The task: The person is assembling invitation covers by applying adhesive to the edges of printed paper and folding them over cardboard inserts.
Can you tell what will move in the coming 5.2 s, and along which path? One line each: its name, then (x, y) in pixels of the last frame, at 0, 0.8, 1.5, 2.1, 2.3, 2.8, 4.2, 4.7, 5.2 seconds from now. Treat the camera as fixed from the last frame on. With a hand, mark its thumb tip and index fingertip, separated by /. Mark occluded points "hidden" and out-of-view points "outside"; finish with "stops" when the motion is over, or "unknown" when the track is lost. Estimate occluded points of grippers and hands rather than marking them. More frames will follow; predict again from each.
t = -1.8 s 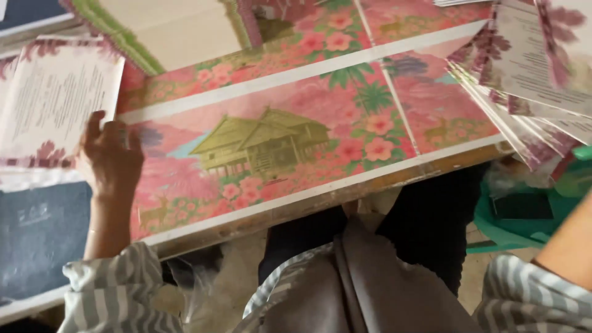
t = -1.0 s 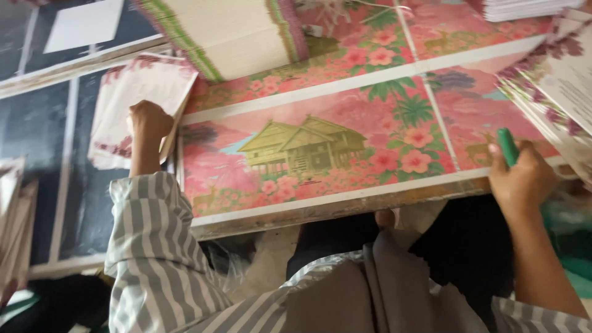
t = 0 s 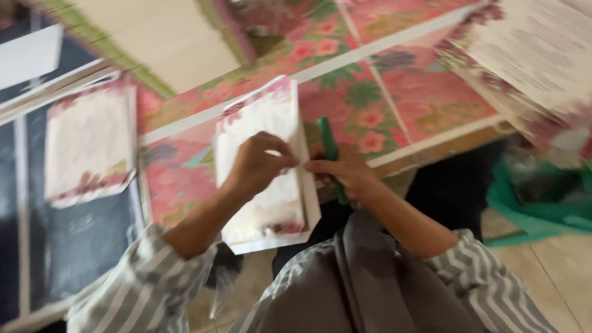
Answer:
green stick tool: (331, 159) (399, 158) (450, 93) (372, 81) (382, 80) (362, 85) (434, 75) (438, 91) (401, 125)
floral invitation cover with cardboard insert: (301, 185) (332, 158) (359, 130) (366, 150) (367, 151) (362, 153) (325, 99) (339, 98) (335, 119)
floral invitation cover with cardboard insert: (259, 162) (148, 189) (142, 188) stops
left hand: (295, 160)/(292, 158) (142, 156)/(120, 145) (335, 88)/(328, 80) (363, 108)/(356, 98) (363, 134)/(341, 102) (342, 131)/(326, 112) (293, 85)/(275, 65) (306, 96)/(299, 68) (378, 145)/(351, 116)
right hand: (307, 165)/(309, 162) (379, 169)/(376, 156) (451, 112)/(459, 87) (390, 97)/(380, 80) (392, 94)/(383, 76) (367, 101)/(355, 83) (445, 93)/(442, 68) (456, 105)/(445, 86) (411, 129)/(403, 117)

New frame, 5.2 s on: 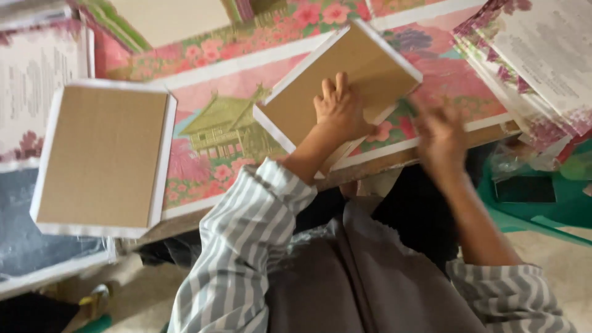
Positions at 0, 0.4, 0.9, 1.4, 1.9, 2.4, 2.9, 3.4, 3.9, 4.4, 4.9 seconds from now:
green stick tool: (410, 110) (387, 86) (313, 162) (444, 73) (463, 77) (295, 115) (387, 162) (484, 91) (365, 122) (286, 142) (447, 125)
floral invitation cover with cardboard insert: (338, 95) (339, 95) (347, 91) (386, 128) (423, 156) (385, 161) (361, 169) (364, 135) (398, 143) (391, 160) (375, 173)
left hand: (381, 130)/(355, 94) (359, 140)/(346, 115) (322, 122)/(306, 81) (339, 121)/(339, 118) (323, 161)/(338, 137) (337, 178)/(348, 170) (354, 165)/(368, 141) (328, 134)/(337, 126) (335, 162)/(354, 132) (356, 189)/(361, 179) (333, 174)/(350, 158)
right hand: (419, 116)/(413, 102) (394, 107)/(387, 90) (344, 173)/(324, 148) (461, 89)/(452, 65) (474, 88)/(469, 68) (313, 117)/(300, 116) (376, 174)/(389, 141) (458, 107)/(460, 98) unknown

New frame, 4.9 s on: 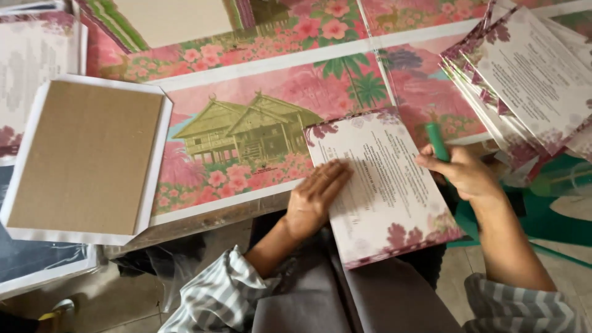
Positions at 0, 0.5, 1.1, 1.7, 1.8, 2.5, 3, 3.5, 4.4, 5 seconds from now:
green stick tool: (438, 145) (507, 165) (452, 181) (436, 172) (423, 151) (339, 98) (328, 99) (298, 92) (450, 90) (422, 132)
floral invitation cover with cardboard insert: (384, 187) (415, 170) (509, 89) stops
floral invitation cover with cardboard insert: (87, 159) (87, 159) (222, 155) (342, 164) (332, 156) (334, 163) (336, 163) (338, 158) (401, 152) (324, 113)
left hand: (332, 187)/(351, 172) (223, 163)/(196, 142) (185, 179)/(132, 158) (342, 136)/(325, 109) (334, 128)/(319, 103) (342, 128)/(335, 106) (321, 144)/(296, 114) (229, 93)/(240, 92) (385, 116)/(391, 129) (354, 156)/(336, 123)
right hand: (420, 159)/(420, 160) (478, 168)/(474, 175) (440, 165)/(426, 173) (408, 180)/(427, 188) (411, 161)/(414, 156) (362, 110)/(352, 92) (344, 117)/(333, 99) (313, 119)/(299, 96) (458, 116)/(459, 83) (430, 142)/(424, 122)

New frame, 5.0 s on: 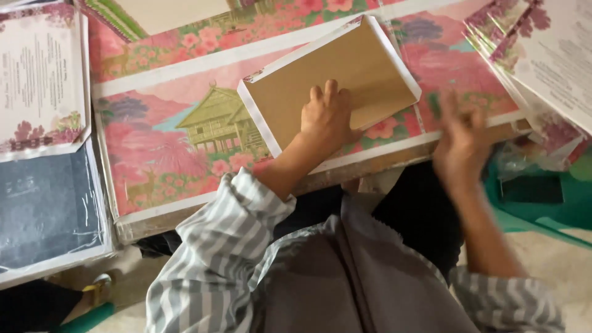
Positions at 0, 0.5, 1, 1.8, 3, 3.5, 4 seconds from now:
green stick tool: (438, 107) (333, 128) (296, 149) (480, 64) (391, 180) (502, 115) (557, 96)
floral invitation cover with cardboard insert: (331, 91) (324, 87) (329, 86) (431, 66) (388, 126) (317, 79) (376, 146)
left hand: (364, 136)/(344, 101) (335, 149)/(314, 117) (310, 77)/(286, 33) (324, 120)/(341, 101) (372, 146)/(391, 104) (299, 106)/(299, 113) (345, 164)/(355, 149)
right hand: (447, 118)/(440, 97) (366, 133)/(347, 109) (316, 153)/(302, 141) (488, 73)/(483, 52) (392, 187)/(396, 152) (473, 103)/(470, 95) (560, 73)/(558, 61)

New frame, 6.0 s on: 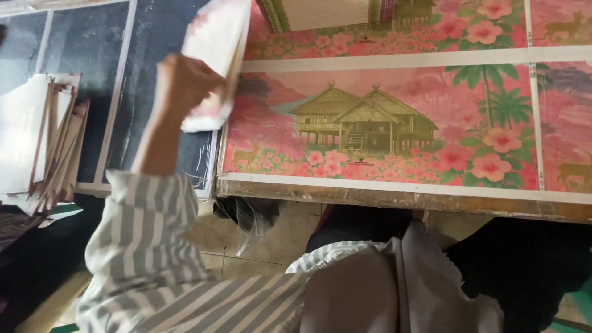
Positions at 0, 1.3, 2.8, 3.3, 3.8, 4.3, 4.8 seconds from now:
green stick tool: hidden (538, 187) (456, 92) (491, 90) (453, 99) (387, 112) (431, 103)
floral invitation cover with cardboard insert: (227, 79) (424, 142) (427, 161) (430, 159) (427, 162) (430, 164) (429, 168)
floral invitation cover with cardboard insert: (213, 60) (171, 138) stops
right hand: (555, 183)/(557, 181) (520, 165)/(522, 161) (481, 115)/(469, 80) (494, 112)/(494, 90) (463, 119)/(463, 94) (410, 122)/(406, 102) (439, 130)/(436, 102)

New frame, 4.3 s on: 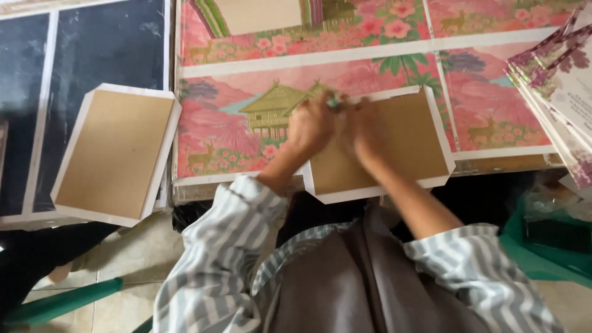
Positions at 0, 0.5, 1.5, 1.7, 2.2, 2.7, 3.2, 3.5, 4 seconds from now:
green stick tool: (334, 102) (370, 90) (505, 125) (443, 142) (390, 132) (376, 139) (404, 122) (508, 111) (522, 130)
floral invitation cover with cardboard insert: (377, 143) (377, 145) (372, 112) (367, 114) (367, 107) (365, 105) (363, 115) (363, 81) (436, 186)
left hand: (322, 113)/(330, 96) (364, 121)/(363, 72) (405, 139)/(386, 103) (400, 152)/(382, 119) (393, 154)/(378, 117) (343, 176)/(342, 139) (347, 105)/(333, 96) (345, 101)/(333, 111) (390, 172)/(396, 161)
right hand: (355, 109)/(349, 91) (380, 113)/(374, 90) (516, 147)/(514, 120) (461, 153)/(451, 128) (417, 144)/(402, 121) (400, 156)/(387, 137) (420, 145)/(408, 127) (520, 131)/(516, 105) (524, 127)/(523, 110)

